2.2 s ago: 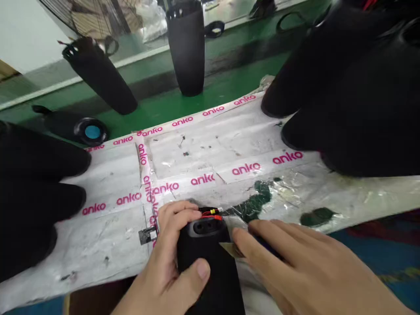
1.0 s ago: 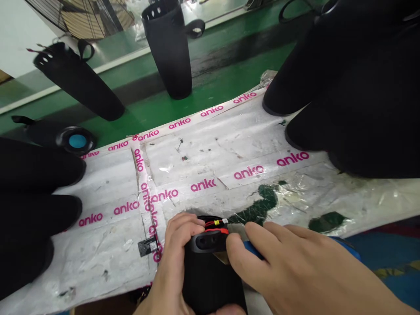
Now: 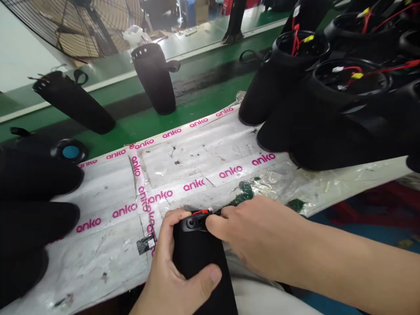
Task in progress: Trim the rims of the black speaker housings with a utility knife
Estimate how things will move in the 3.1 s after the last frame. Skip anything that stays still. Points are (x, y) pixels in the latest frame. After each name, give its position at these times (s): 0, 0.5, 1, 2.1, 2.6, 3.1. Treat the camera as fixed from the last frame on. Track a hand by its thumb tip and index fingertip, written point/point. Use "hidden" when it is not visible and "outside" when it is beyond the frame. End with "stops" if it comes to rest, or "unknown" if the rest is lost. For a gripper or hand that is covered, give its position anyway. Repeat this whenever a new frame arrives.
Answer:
blue utility knife: hidden hidden (243, 245) hidden hidden (234, 235)
black speaker housing: (203, 261) (203, 269) (193, 269) (209, 242) (211, 238) (213, 241)
left hand: (219, 263)/(187, 216) (222, 263)/(196, 218) (187, 269)/(165, 223) (216, 251)/(204, 197) (216, 251)/(215, 202) (211, 248)/(221, 207)
right hand: (233, 236)/(224, 234) (243, 239)/(226, 236) (233, 246)/(224, 237) unknown

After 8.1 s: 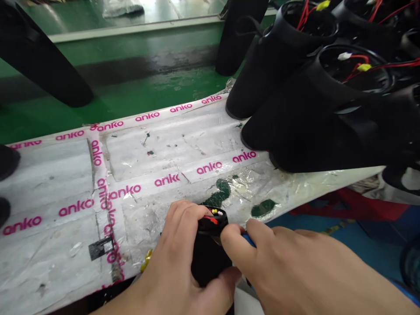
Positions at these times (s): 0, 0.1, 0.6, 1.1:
blue utility knife: (243, 233) (242, 230) (239, 241) (236, 253)
black speaker housing: (210, 255) (210, 256) (211, 261) (207, 272)
left hand: (219, 260)/(219, 228) (217, 260)/(217, 225) (217, 254)/(212, 221) (216, 258)/(209, 223)
right hand: (272, 263)/(238, 246) (269, 262)/(241, 256) (260, 252)/(238, 253) (268, 263)/(238, 255)

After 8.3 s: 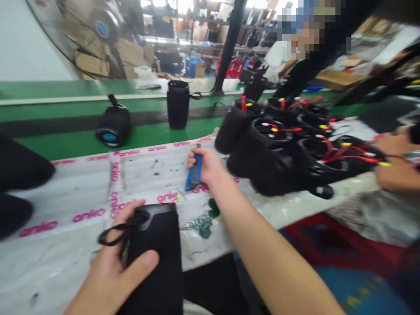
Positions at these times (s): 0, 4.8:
blue utility knife: (195, 171) (198, 231)
black speaker housing: (155, 258) (164, 245)
left hand: (149, 235)/(136, 203) (177, 264)/(172, 217)
right hand: (190, 138)/(184, 143) (206, 234)/(185, 226)

